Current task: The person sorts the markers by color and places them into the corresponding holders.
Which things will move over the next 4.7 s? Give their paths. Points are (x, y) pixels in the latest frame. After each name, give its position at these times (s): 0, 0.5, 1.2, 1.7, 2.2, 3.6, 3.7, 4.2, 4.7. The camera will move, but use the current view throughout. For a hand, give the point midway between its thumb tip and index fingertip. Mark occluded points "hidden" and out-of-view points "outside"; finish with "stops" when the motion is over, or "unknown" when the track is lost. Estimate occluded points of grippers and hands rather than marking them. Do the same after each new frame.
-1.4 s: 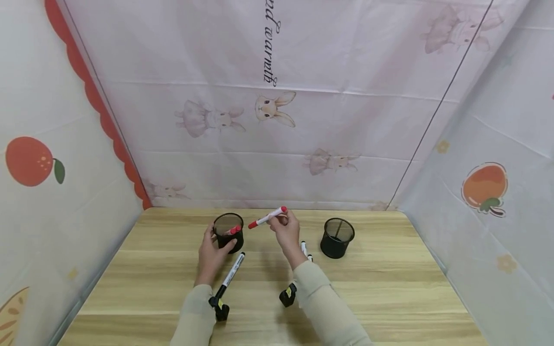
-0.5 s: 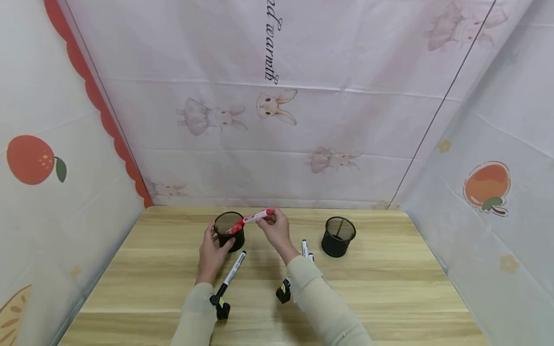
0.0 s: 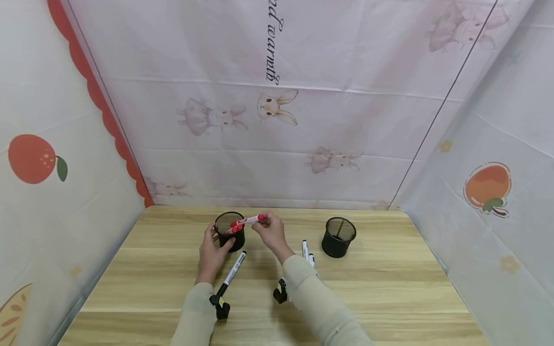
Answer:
white marker with red cap: (248, 221) (242, 222) (240, 222) (238, 225) stops
left hand: (220, 229) (220, 229) (220, 229) (220, 230) (220, 233) (226, 248) (228, 248) (236, 249) (241, 254)
right hand: (252, 222) (244, 219) (243, 220) (240, 223) (242, 225) (289, 236) (292, 238) (308, 244) (320, 246)

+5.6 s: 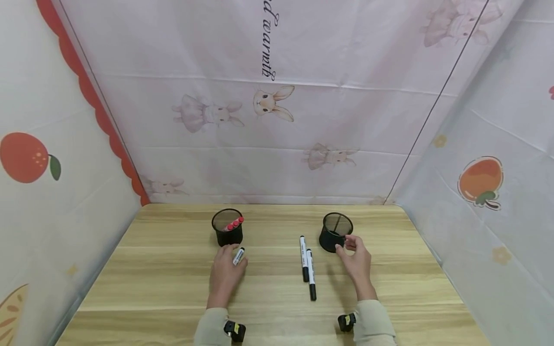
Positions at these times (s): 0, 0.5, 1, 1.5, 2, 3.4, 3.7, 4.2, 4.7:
white marker with black cap: (234, 265) (235, 265) (235, 265) (235, 263) (234, 263) (242, 250) (248, 251) (255, 248) (264, 238)
left hand: (239, 251) (239, 248) (237, 247) (237, 250) (237, 252) (248, 238) (250, 234) (254, 232) (260, 230)
right hand: (338, 240) (345, 234) (339, 230) (335, 230) (332, 230) stops

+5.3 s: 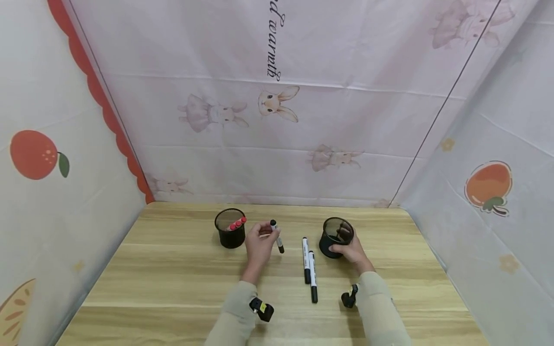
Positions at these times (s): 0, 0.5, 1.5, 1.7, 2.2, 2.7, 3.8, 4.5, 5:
white marker with black cap: (278, 236) (287, 226) (305, 220) (308, 219) (317, 221) (324, 226) (332, 234) (334, 238) (333, 239)
left hand: (272, 226) (280, 220) (298, 219) (299, 218) (308, 219) (315, 221) (323, 230) (323, 233) (318, 244)

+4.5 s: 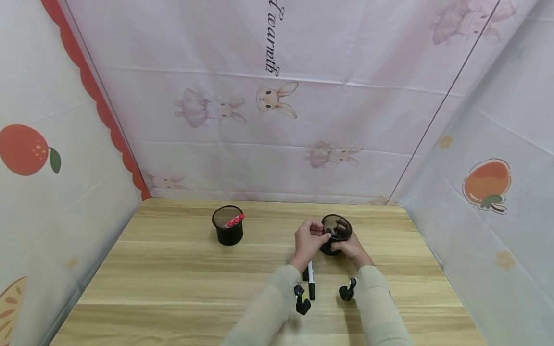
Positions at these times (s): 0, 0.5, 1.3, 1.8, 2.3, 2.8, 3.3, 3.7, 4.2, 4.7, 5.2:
white marker with black cap: (311, 274) (311, 274) (311, 274) (311, 274) (312, 275) (311, 274) (314, 271) (312, 267) (311, 252) (311, 235) (311, 224)
left hand: (322, 231) (317, 242) (310, 256) (310, 260) (310, 259) (310, 259) (312, 257) (312, 251) (310, 234) (306, 224) (304, 216)

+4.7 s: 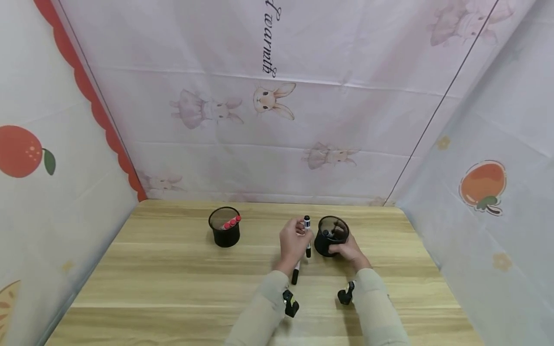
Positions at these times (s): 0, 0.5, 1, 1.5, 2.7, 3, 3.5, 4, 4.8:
white marker with black cap: (308, 236) (309, 226) (311, 217) (315, 221) (324, 228) (326, 233) stops
left hand: (303, 225) (301, 218) (303, 215) (305, 216) (315, 223) (317, 224) (316, 224) (310, 235) (301, 249)

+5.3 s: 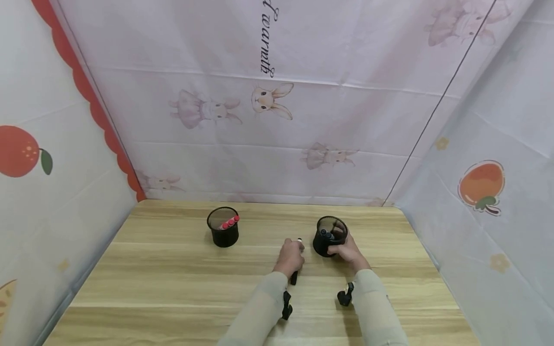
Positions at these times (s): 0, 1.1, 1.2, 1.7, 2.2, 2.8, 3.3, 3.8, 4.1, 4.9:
white marker with black cap: (297, 260) (297, 249) (297, 245) (296, 239) (298, 231) (303, 227) (304, 219) (309, 217) (312, 217) (317, 222)
left hand: (299, 253) (299, 239) (297, 235) (292, 227) (294, 220) (299, 216) (297, 213) (301, 210) (304, 209) (307, 215)

